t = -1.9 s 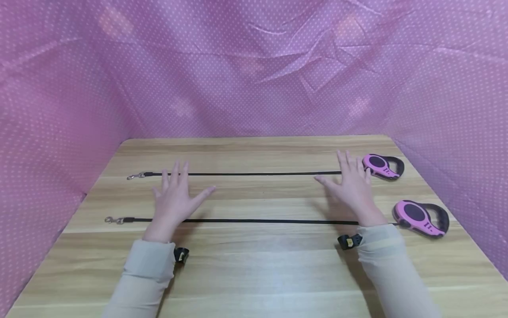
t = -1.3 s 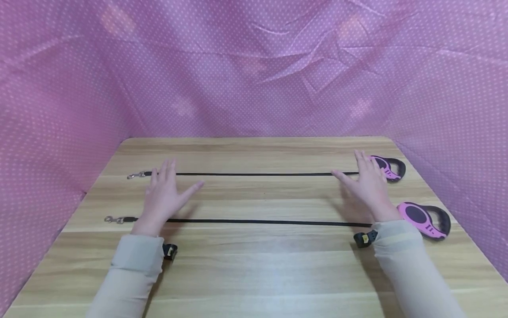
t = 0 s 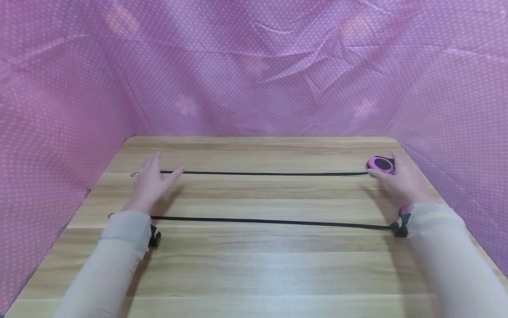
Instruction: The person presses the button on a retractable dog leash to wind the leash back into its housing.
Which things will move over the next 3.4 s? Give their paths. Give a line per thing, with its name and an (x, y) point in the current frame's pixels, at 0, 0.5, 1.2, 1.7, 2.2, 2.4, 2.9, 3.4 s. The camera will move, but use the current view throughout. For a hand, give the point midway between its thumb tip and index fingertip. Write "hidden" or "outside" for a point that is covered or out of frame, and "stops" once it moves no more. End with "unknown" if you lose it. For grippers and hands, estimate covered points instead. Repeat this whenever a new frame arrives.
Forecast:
left hand: (168, 158) (155, 164) (149, 169) (146, 176) (141, 186) (140, 186) (141, 177) (141, 177)
right hand: (377, 159) (383, 164) (380, 174) (383, 178) (385, 185) (384, 185) (381, 178) (381, 168)

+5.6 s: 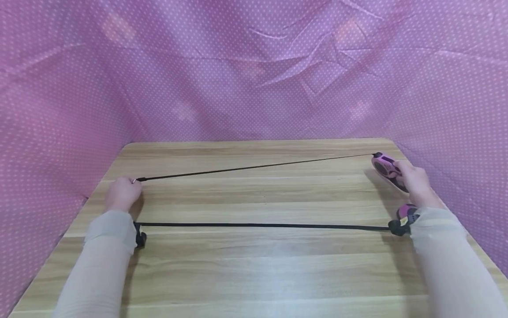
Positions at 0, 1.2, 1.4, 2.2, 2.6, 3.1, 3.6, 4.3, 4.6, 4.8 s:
pink and black retractable dog leash: (387, 167) (374, 169) (374, 169) (367, 169) (363, 170) (357, 169) (356, 168) (354, 166) stops
left hand: (134, 186) (138, 180) (139, 180) (142, 177) (143, 177) (145, 176) (146, 175) (151, 174) stops
right hand: (386, 163) (379, 169) (378, 170) (370, 170) (366, 169) (361, 170) (356, 173) (352, 174) stops

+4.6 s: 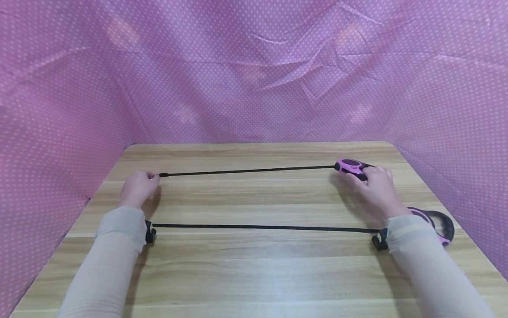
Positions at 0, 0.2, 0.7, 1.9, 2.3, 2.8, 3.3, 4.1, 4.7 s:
pink and black retractable dog leash: (352, 168) (351, 168) (349, 169) (344, 169) (341, 169) (338, 168) (336, 168) (328, 169) (324, 169)
left hand: (154, 176) (154, 175) (155, 176) (160, 174) (162, 174) (165, 174) (167, 174) (174, 174) (180, 174)
right hand: (351, 178) (349, 178) (347, 180) (342, 179) (339, 179) (336, 179) (334, 178) (325, 177) (323, 178)

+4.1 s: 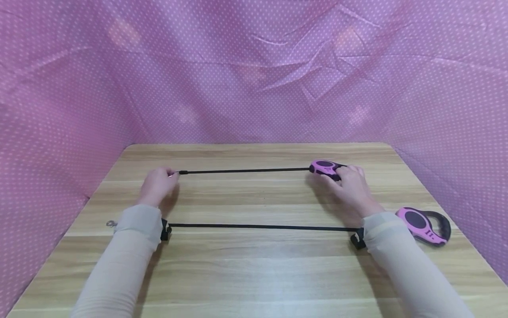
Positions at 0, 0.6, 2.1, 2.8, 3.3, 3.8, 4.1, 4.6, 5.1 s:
pink and black retractable dog leash: (326, 169) (323, 169) (313, 170) (311, 171) (306, 171) (304, 171) (302, 172) stops
left hand: (174, 174) (179, 173) (190, 172) (195, 173) (199, 172) (203, 172) (206, 173) (210, 173) (214, 173)
right hand: (323, 177) (321, 178) (310, 178) (308, 180) (304, 180) (302, 179) (300, 181) stops

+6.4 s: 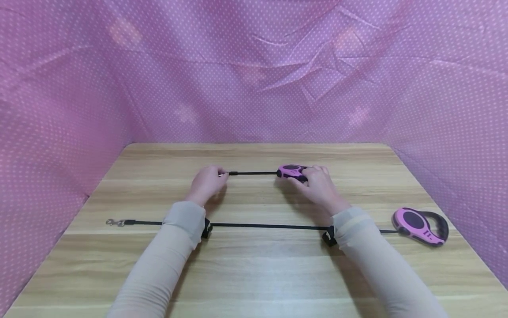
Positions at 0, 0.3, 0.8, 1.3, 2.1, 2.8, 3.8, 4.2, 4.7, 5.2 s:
pink and black retractable dog leash: (293, 172) (292, 173) (289, 173) (288, 174) (281, 174) (277, 176) (275, 178) stops
left hand: (224, 173) (226, 173) (229, 175) (234, 177) (241, 177) (248, 177) (245, 182) (241, 185) stops
right hand: (291, 180) (290, 180) (288, 180) (287, 181) (281, 183) (277, 184) (275, 188) (275, 194) stops

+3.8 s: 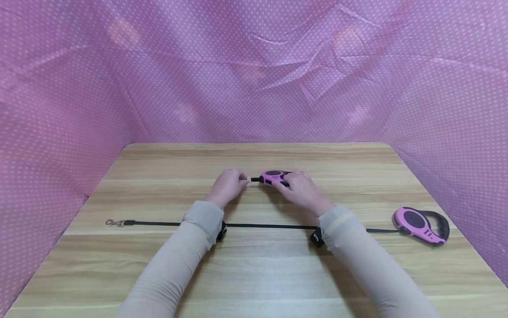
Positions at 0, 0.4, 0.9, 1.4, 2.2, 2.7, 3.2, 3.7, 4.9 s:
left hand: (244, 182) (241, 184) (240, 183) (239, 184) (231, 188) (213, 192) (196, 193) (176, 194) (137, 201)
right hand: (275, 187) (274, 194) (275, 197) (275, 193) (293, 189) (307, 191) (326, 195) (349, 195) (395, 204)

